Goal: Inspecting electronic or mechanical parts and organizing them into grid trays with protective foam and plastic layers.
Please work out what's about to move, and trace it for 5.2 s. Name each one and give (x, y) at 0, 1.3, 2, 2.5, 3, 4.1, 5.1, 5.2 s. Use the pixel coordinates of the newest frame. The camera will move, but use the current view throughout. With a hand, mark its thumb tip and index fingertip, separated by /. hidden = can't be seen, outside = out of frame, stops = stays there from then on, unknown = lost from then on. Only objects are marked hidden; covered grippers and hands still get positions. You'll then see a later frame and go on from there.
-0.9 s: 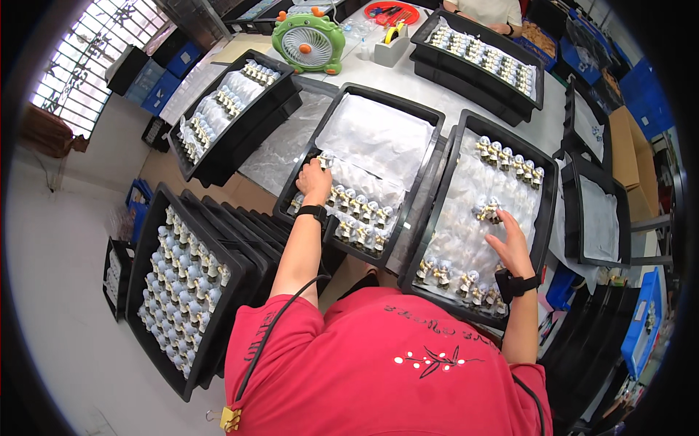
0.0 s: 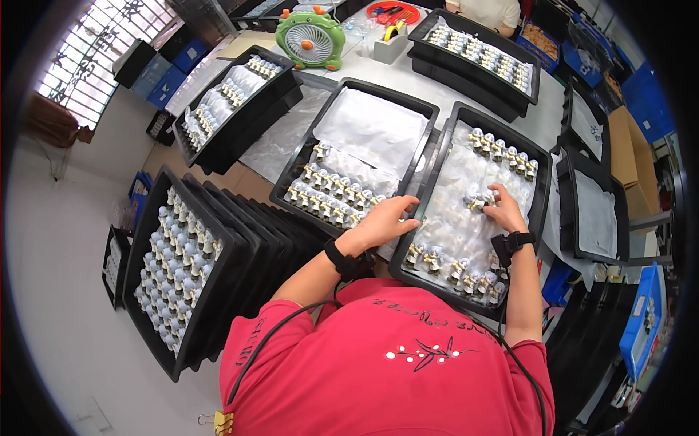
small white and gold figurine: (489, 198) (439, 198) hidden hidden hidden (331, 129) stops
left hand: (417, 223)/(416, 203) (443, 210)/(443, 183) (337, 130)/(331, 124) (334, 130)/(333, 129) (340, 135)/(339, 128) (386, 152)/(387, 147) (333, 133)/(333, 131) (335, 133)/(334, 128)
right hand: (488, 209)/(491, 187) (439, 227)/(450, 186) (462, 239)/(468, 219) (460, 232)/(464, 214) (456, 236)/(460, 219) (452, 232)/(454, 214) (400, 187)/(411, 182) (399, 186)/(409, 179)

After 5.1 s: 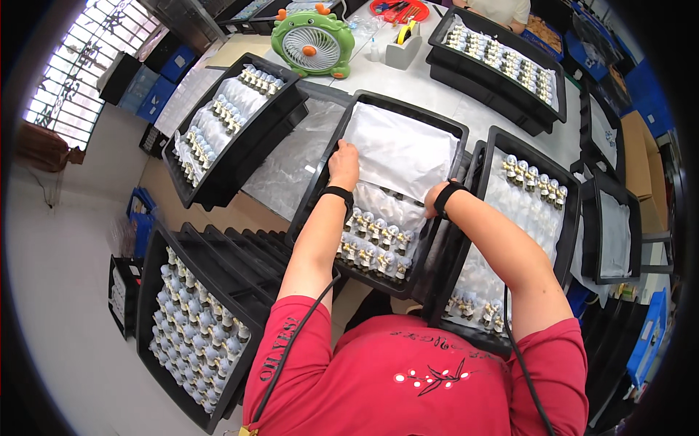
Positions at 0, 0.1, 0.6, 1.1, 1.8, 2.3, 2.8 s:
small white and gold figurine: (510, 240) (510, 240) (510, 240) (508, 237) (502, 236) (474, 241) (361, 153)
left hand: (349, 156)/(348, 152) (351, 155)/(349, 150) (421, 208)/(423, 183) (450, 219)/(449, 198) (486, 271)/(492, 244) (479, 246)/(478, 231) (360, 161)/(354, 148)
right hand: (427, 218)/(437, 209) (427, 216)/(435, 206) (521, 237)/(521, 216) (507, 247)/(512, 224) (509, 249)/(507, 227) (474, 271)/(481, 245) (480, 275)/(481, 259)

